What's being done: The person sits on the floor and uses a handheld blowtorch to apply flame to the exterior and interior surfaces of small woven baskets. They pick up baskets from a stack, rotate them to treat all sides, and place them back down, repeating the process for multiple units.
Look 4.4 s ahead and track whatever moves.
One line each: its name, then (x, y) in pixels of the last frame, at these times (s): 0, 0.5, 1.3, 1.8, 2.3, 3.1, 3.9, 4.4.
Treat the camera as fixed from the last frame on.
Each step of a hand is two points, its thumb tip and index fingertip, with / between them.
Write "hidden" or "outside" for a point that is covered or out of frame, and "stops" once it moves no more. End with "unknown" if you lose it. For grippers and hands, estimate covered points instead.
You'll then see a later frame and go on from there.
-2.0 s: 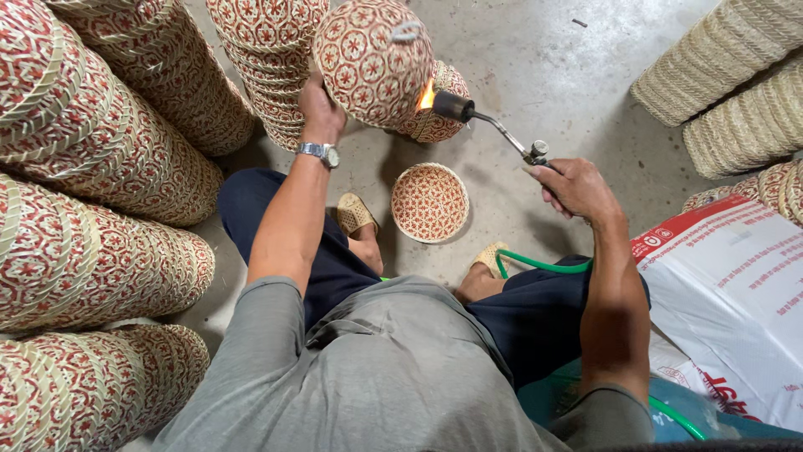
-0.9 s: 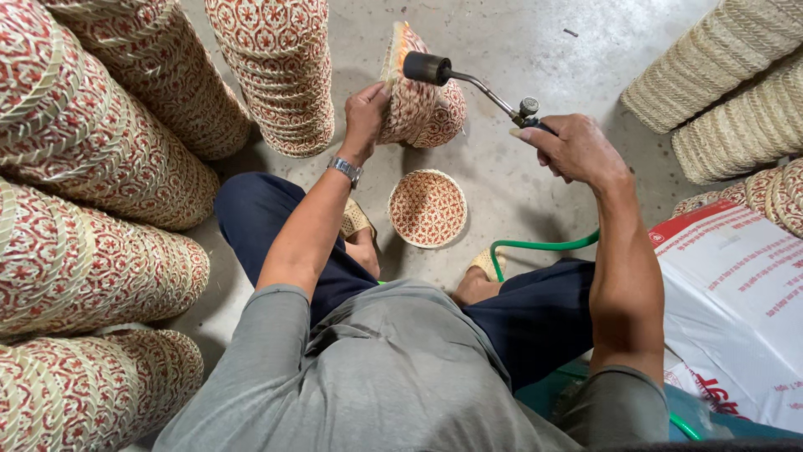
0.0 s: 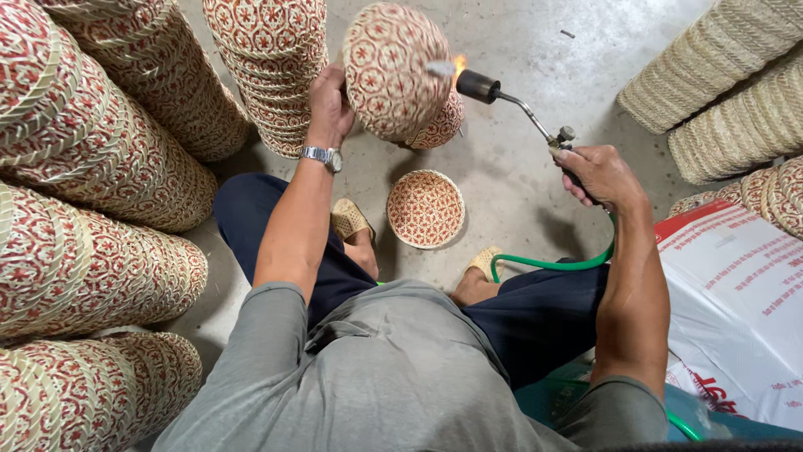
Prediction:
blowtorch with green hose: (533, 118) (522, 106) (513, 75) (526, 78) (514, 93) (439, 138) (463, 156) (490, 125)
red-patterned woven basket with loop: (397, 70) (377, 68) (423, 97) (455, 149) (440, 157) (408, 101) (367, 74) (380, 73)
left hand: (342, 66)/(350, 60) (401, 111)/(402, 118) (432, 166)/(448, 152) (441, 143)/(428, 99) (395, 142)/(400, 141) (375, 140)/(362, 127) (353, 121)/(328, 110) (357, 120)/(335, 108)
right hand: (554, 150)/(564, 179) (546, 144)/(562, 174) (496, 127)/(509, 148) (508, 136)/(526, 146) (514, 142)/(519, 156) (457, 175)/(471, 175) (483, 190)/(498, 190) (502, 166)/(519, 184)

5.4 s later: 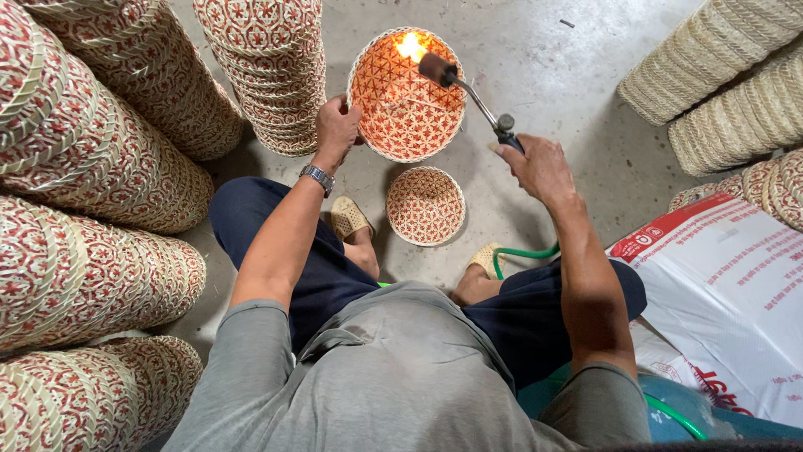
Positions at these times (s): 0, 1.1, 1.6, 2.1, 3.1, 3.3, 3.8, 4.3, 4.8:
blowtorch with green hose: (482, 107) (468, 122) (527, 111) (486, 130) (459, 104) (456, 116) (473, 122) (463, 113) (446, 141)
red-patterned woven basket with loop: (406, 94) (421, 123) (379, 185) (336, 112) (291, 46) (303, 40) (306, 42) (318, 59) (330, 49)
left hand: (358, 105)/(358, 97) (402, 170)/(387, 125) (383, 197)/(383, 186) (315, 79)/(319, 99) (225, 63)/(246, 44) (242, 68)/(267, 50) (234, 44)/(260, 35) (278, 48)/(286, 73) (277, 65)/(298, 55)
right hand: (495, 148)/(514, 164) (483, 158)/(501, 162) (539, 157)/(548, 183) (518, 171)/(519, 190) (490, 149)/(498, 172) (485, 160)/(490, 181) (499, 161)/(508, 185) (494, 154)/(506, 175) (484, 180)/(496, 196)

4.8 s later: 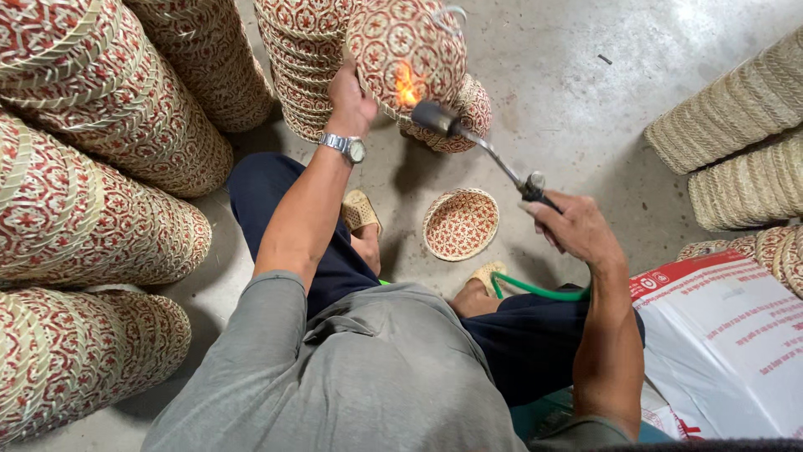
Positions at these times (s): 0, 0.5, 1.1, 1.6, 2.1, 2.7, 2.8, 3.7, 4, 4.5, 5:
blowtorch with green hose: (499, 162) (548, 121) (514, 165) (620, 96) (601, 91) (594, 87) (596, 90) (570, 87) (465, 38) (469, 26) (565, 81)
red-patterned woven basket with loop: (406, 53) (420, 86) (407, 49) outside outside outside outside outside stops
red-patterned woven basket with loop: (460, 223) (460, 223) (460, 223) (460, 223) (460, 223) (460, 223) (460, 223) (460, 223) (456, 150) (450, 131) (434, 152)
left hand: (348, 57)/(369, 52) (380, 63)/(391, 69) (350, 54)/(371, 47) outside outside outside outside (411, 258)/(426, 252) (416, 250)/(429, 240) (405, 247)/(413, 239) (404, 256)/(407, 248)
right hand: (529, 206)/(536, 223) (568, 174)/(570, 200) (542, 208)/(548, 230) (608, 147)/(598, 171) (595, 140)/(589, 162) (588, 137)/(581, 160) (590, 139)/(583, 161) (573, 147)/(567, 160) (479, 84)/(490, 108) (480, 72)/(488, 95) (564, 125)/(564, 145)

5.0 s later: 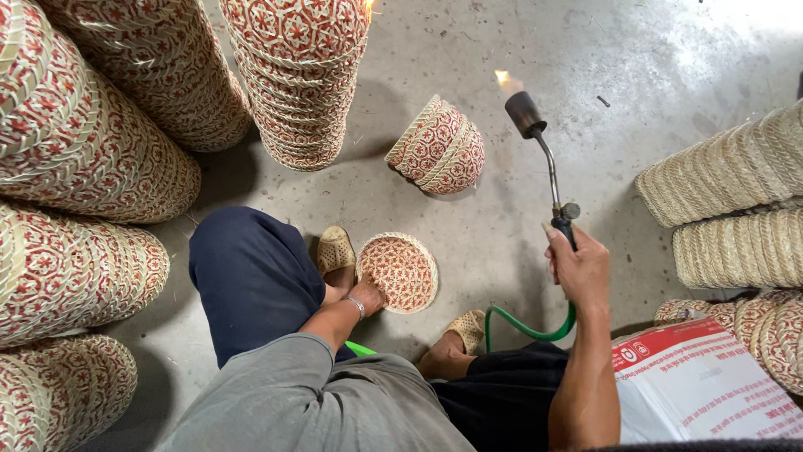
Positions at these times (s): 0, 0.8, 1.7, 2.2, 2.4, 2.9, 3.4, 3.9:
blowtorch with green hose: (553, 177) (434, 91) (507, 251) (518, 252) (514, 252) (514, 252) (508, 253) (482, 249)
red-patterned woven basket with loop: (398, 272) (399, 268) (417, 170) (392, 169) (385, 164) (375, 141) (381, 125) (380, 114)
left hand: (376, 303)/(381, 293) (382, 298)/(379, 296) (393, 164)/(402, 148) (343, 136)/(357, 143) (328, 126)/(343, 135) (303, 119)/(327, 114) (307, 119)/(339, 111) (311, 115)/(334, 104)
right hand: (548, 225)/(547, 243) (441, 143)/(456, 152) (528, 302)/(530, 326) (532, 302)/(531, 321) (532, 302)/(531, 322) (533, 306)/(534, 326) (521, 302)/(522, 324) (497, 299)/(499, 319)

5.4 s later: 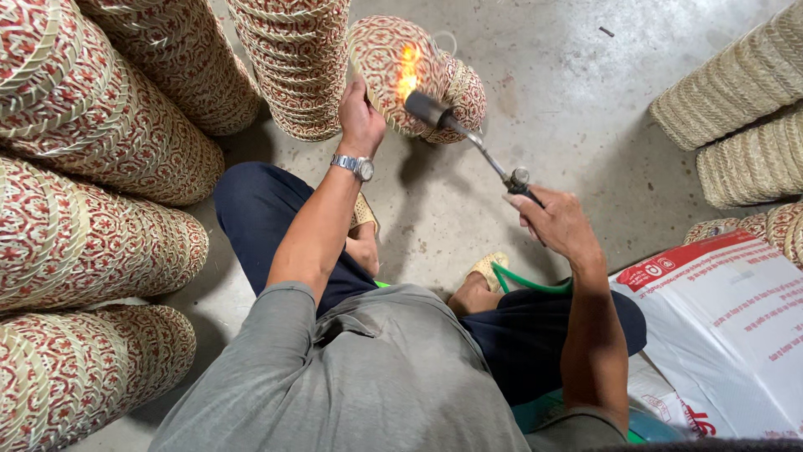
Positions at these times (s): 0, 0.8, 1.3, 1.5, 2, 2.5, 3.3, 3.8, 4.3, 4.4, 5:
blowtorch with green hose: (487, 154) (544, 157) (543, 107) (561, 113) (510, 140) (539, 128) (548, 95) (548, 95) (479, 147) (474, 143) (471, 151)
red-patterned woven basket with loop: (395, 70) (418, 67) (431, 113) (422, 87) (411, 79) (400, 77) (460, 119) (471, 169) (450, 119) (448, 113) (429, 77)
left hand: (355, 76)/(366, 65) (353, 63)/(363, 58) (392, 94)/(399, 84) (359, 74)/(369, 89) (380, 80)/(389, 75) (406, 138)/(413, 140) (459, 193)/(475, 179) (423, 145)/(417, 122) (402, 144)/(403, 135) (402, 142)/(404, 131) (393, 126)/(375, 108)
right hand: (513, 197)/(522, 216) (526, 199)/(539, 228) (566, 167)/(574, 202) (588, 155)/(600, 192) (540, 182)/(551, 206) (559, 168)/(570, 193) (509, 150)/(520, 166) (528, 157)/(546, 168) (490, 190)/(500, 189) stops

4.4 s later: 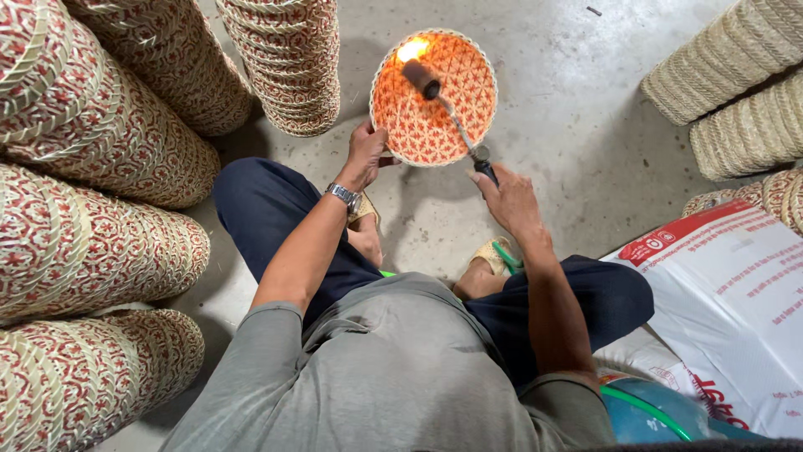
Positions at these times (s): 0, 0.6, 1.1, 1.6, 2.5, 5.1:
blowtorch with green hose: (459, 127) (456, 135) (474, 113) (469, 151) (479, 108) hidden
red-patterned woven basket with loop: (433, 98) (412, 61) (406, 55) (385, 42) (425, 69) (400, 142)
left hand: (388, 130)/(390, 118) (378, 114)/(359, 96) (383, 110)/(360, 89) (371, 96)/(344, 80) (391, 113)/(383, 102) (421, 132)/(418, 132)
right hand: (474, 176)/(486, 176) (475, 177)/(489, 174) (483, 163)/(494, 163) (489, 195)/(497, 188) (487, 154)/(502, 165) (458, 121)/(464, 140)

